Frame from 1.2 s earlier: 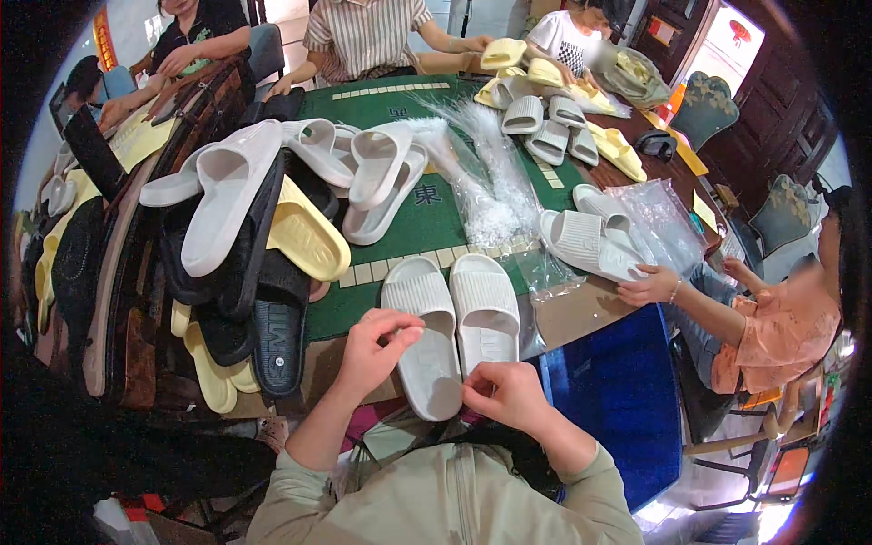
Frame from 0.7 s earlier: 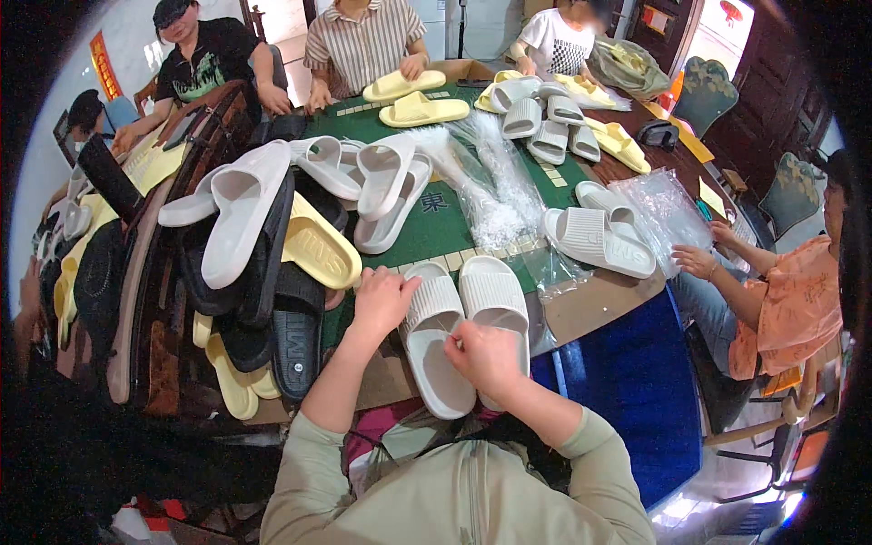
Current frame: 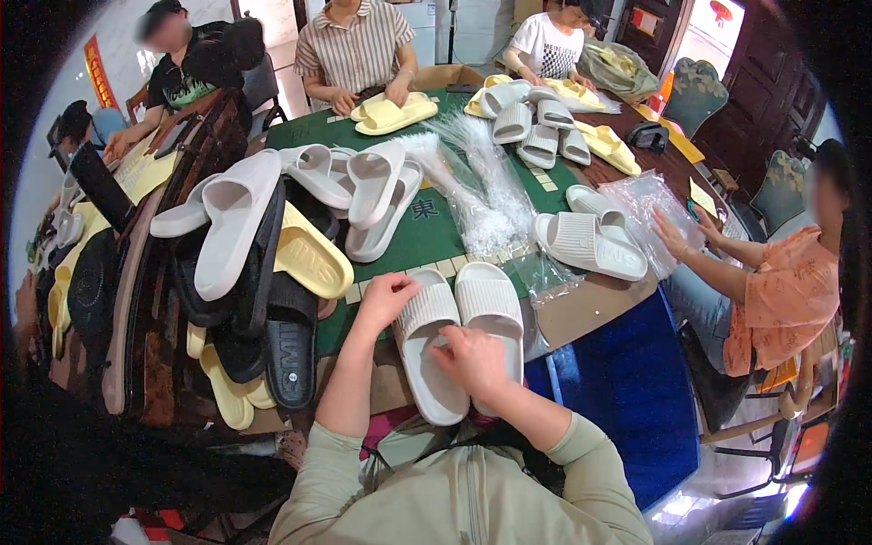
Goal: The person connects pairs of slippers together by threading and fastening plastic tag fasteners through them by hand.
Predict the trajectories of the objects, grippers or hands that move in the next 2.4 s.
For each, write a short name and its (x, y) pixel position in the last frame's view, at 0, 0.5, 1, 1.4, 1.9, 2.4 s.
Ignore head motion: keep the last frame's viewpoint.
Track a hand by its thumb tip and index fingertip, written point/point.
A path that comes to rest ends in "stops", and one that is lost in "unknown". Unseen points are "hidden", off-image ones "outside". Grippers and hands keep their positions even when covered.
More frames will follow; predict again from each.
left hand: (419, 287)/(414, 285) (405, 265)/(409, 267) (412, 267)/(417, 269) stops
right hand: (436, 350)/(447, 338) (450, 355)/(457, 350) (505, 378)/(521, 370) (509, 415)/(515, 409) (580, 347)/(579, 342) (481, 395)/(493, 385)

